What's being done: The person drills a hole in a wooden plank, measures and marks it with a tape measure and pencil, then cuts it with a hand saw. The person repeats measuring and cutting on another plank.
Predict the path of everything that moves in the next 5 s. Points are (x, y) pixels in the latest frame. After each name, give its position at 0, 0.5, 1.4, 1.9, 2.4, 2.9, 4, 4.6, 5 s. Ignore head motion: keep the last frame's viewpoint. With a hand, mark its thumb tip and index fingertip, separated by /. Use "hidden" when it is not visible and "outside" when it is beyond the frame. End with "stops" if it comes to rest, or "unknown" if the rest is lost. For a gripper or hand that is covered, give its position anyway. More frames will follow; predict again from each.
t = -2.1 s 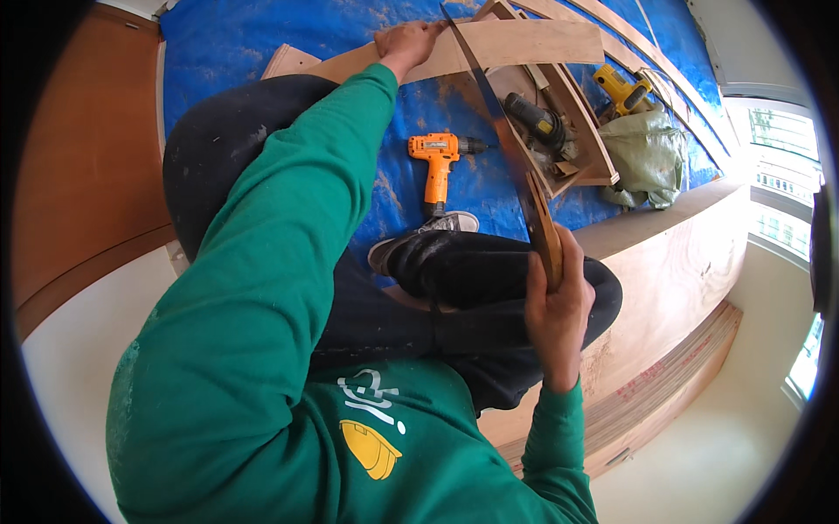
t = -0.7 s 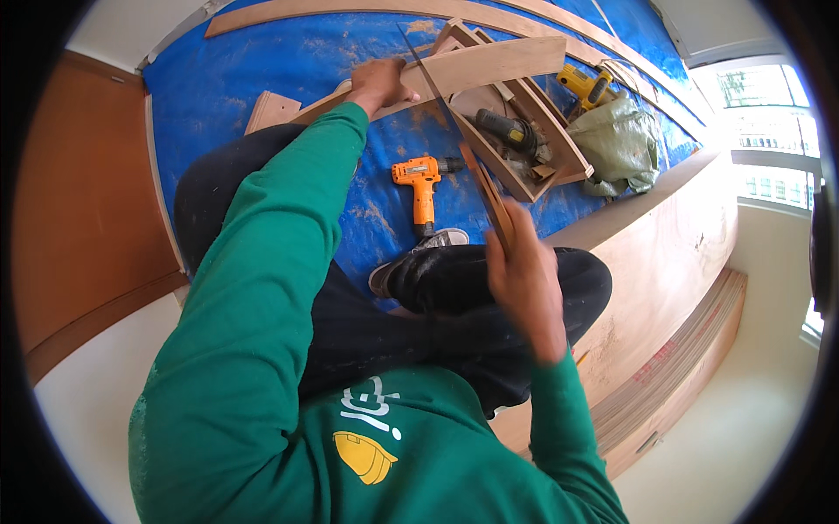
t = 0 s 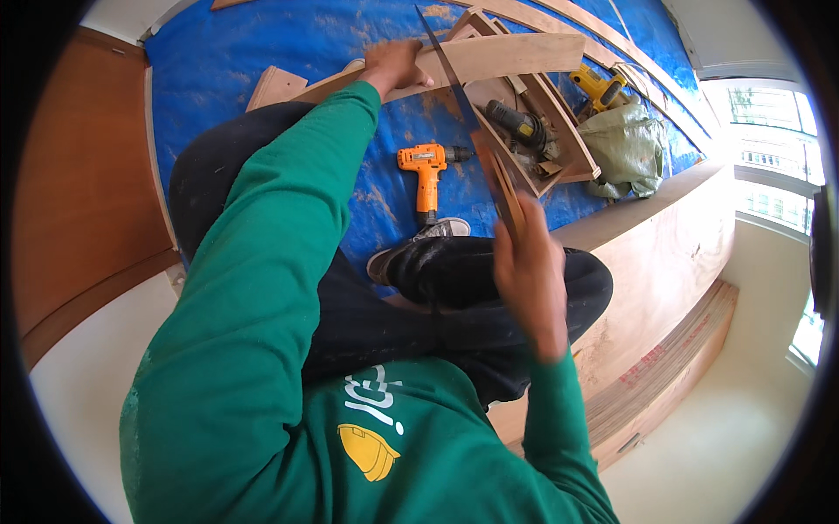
hand saw with wooden handle: (477, 131) (446, 63) (487, 158) (461, 100) (437, 47) (441, 61) (475, 131) (480, 134) (462, 106)
short plywood plank: (380, 75) (370, 76) (374, 79) (370, 80) (362, 84) stops
right hand: (500, 222)/(514, 193) (461, 119)/(473, 99) (511, 260)/(527, 226) (484, 169)/(495, 147) (464, 114)/(473, 96) (470, 128)/(479, 110) (506, 222)/(518, 190) (512, 223)/(524, 192) (492, 186)/(504, 161)

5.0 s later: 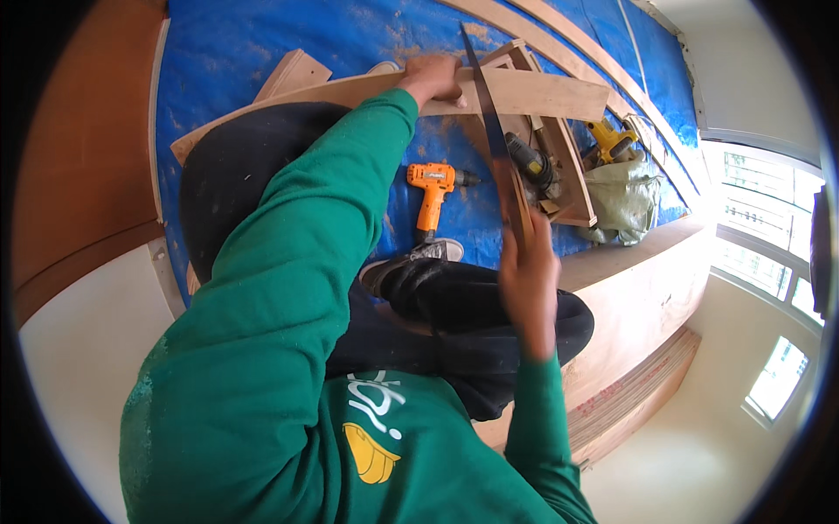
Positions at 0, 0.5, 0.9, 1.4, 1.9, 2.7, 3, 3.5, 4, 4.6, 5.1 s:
hand saw with wooden handle: (498, 147) (485, 92) (492, 126) (506, 187) (505, 181) (496, 140) (490, 119) (479, 75) (482, 93) (480, 88) (491, 130)
right hand: (510, 230)/(525, 208) (492, 154)/(505, 138) (502, 205)/(518, 184) (520, 287)/(535, 264) (520, 283)/(536, 259) (512, 229)/(528, 205) (502, 185)/(516, 167) (493, 136)/(506, 122) (495, 157)/(509, 142) (489, 147)/(501, 133) (509, 208)/(521, 188)

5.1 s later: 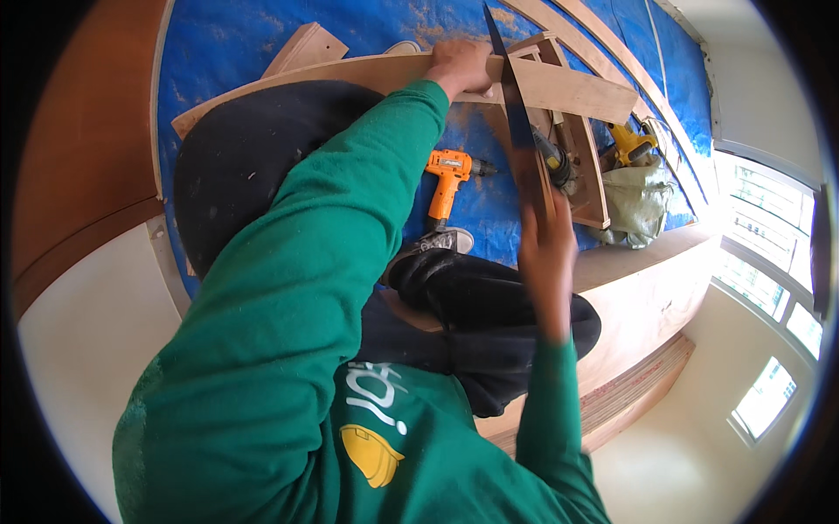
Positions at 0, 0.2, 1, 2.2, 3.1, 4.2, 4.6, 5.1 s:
hand saw with wooden handle: (519, 124) (512, 71) (527, 188) (528, 187) (509, 92) (515, 130) (528, 194) (519, 145)
right hand: (531, 208)/(544, 188) (518, 130)/(533, 117) (531, 277)/(549, 255) (535, 276)/(551, 254) (513, 149)/(525, 136) (522, 202)/(536, 183) (533, 287)/(551, 266) (528, 231)/(544, 212)

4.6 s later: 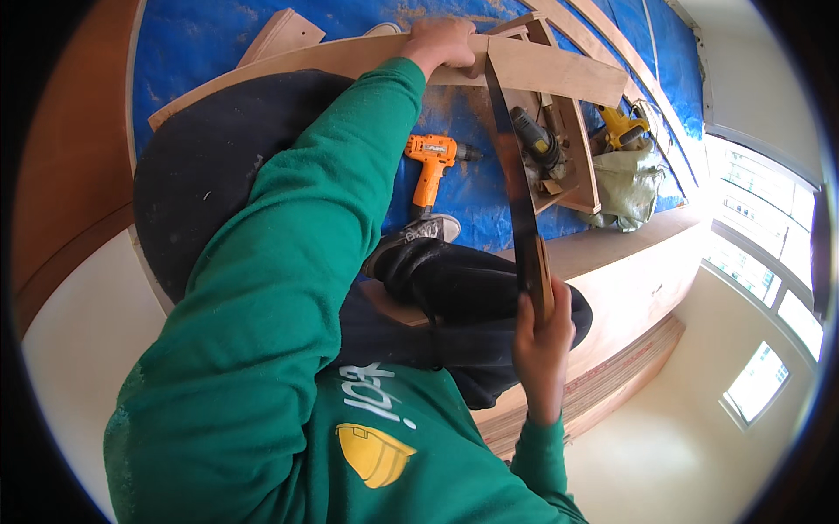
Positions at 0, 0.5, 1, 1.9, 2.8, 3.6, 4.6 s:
hand saw with wooden handle: (516, 183) (507, 132) (494, 71) (527, 181) (484, 74) (497, 174) (487, 126)
short plywood plank: (370, 56) (369, 55) (370, 53) (381, 47) (363, 47) (345, 59) (352, 49)
left hand: (463, 72)/(466, 42) (461, 63)/(465, 39) (466, 56)/(463, 27) (409, 35)/(424, 26) (382, 33)/(397, 21) (369, 36)/(384, 29) (381, 27)/(400, 21)
right hand: (523, 280)/(541, 258) (517, 222)/(534, 202) (498, 133)/(513, 121) (533, 294)/(564, 257) (491, 174)/(512, 150) (513, 290)/(539, 254) (495, 216)/(516, 186)

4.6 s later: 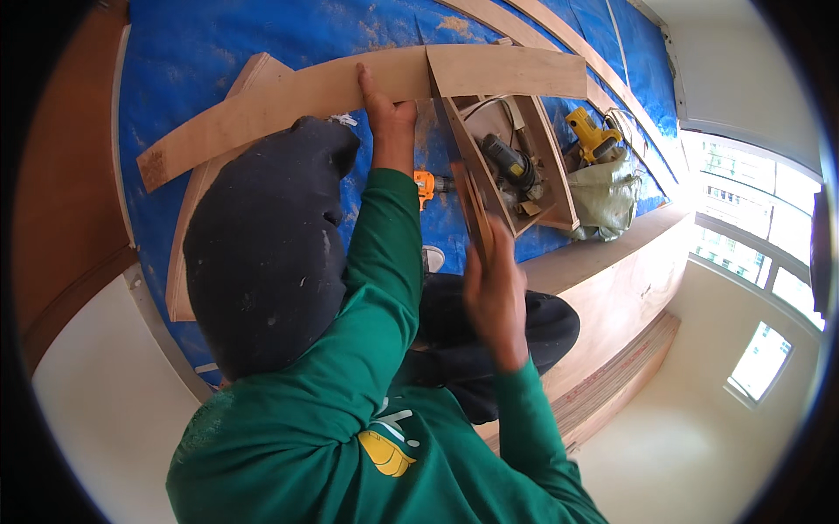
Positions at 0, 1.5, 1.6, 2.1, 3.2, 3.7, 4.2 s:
hand saw with wooden handle: (459, 164) (460, 116) (458, 117) (471, 132) (491, 139) (498, 142) (541, 184)
short plywood plank: (328, 90) (334, 96) (331, 96) (333, 93) (332, 91) (330, 89) (310, 80)
left hand: (354, 68)/(372, 59) (353, 72)/(372, 66) (349, 73)/(368, 67) (357, 69)/(375, 65) (361, 66)/(382, 64) (359, 61)/(381, 60) (356, 43)/(374, 42)
right hand: (473, 249)/(491, 219) (448, 202)/(467, 173) (444, 195)/(462, 166) (456, 192)/(473, 169) (461, 191)/(480, 170) (456, 197)/(475, 176) (478, 235)/(501, 210)

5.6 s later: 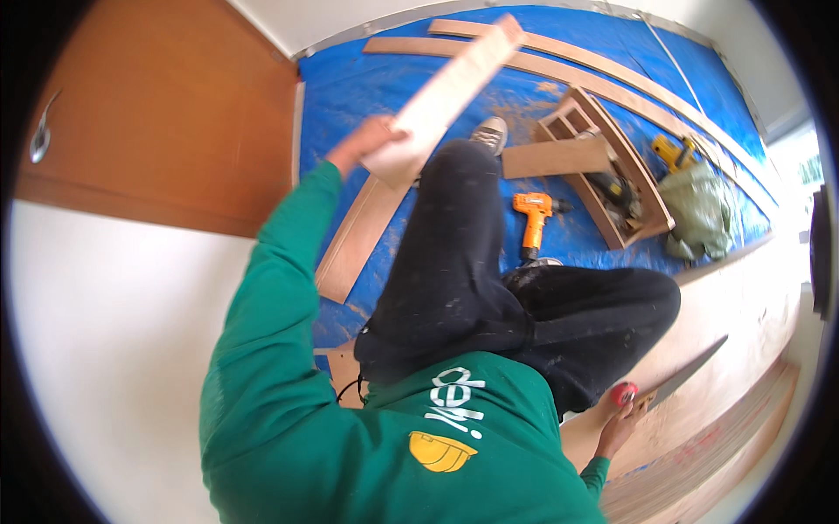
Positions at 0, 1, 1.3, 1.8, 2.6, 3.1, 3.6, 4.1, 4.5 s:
short plywood plank: (443, 100) (455, 151) stops
long plywood plank: (557, 71) (557, 71) (557, 71) (557, 71) (557, 71) (631, 67) (614, 32) (543, 55) (547, 96)
left hand: (409, 137)/(401, 135) (356, 249)/(332, 221) (358, 275)/(333, 256) (356, 245)/(349, 232) (495, 85)/(506, 51) (484, 73)/(502, 51) (511, 30)/(526, 12) (551, 78)/(563, 44) (593, 124)/(601, 82)
right hand: (630, 403)/(651, 398) (631, 408)/(641, 403) (620, 411)/(635, 407) (690, 332)/(704, 326) (599, 149)/(607, 155) (599, 147)/(609, 152) (600, 152)/(611, 153) (603, 151)/(613, 152) (606, 155)/(617, 156)

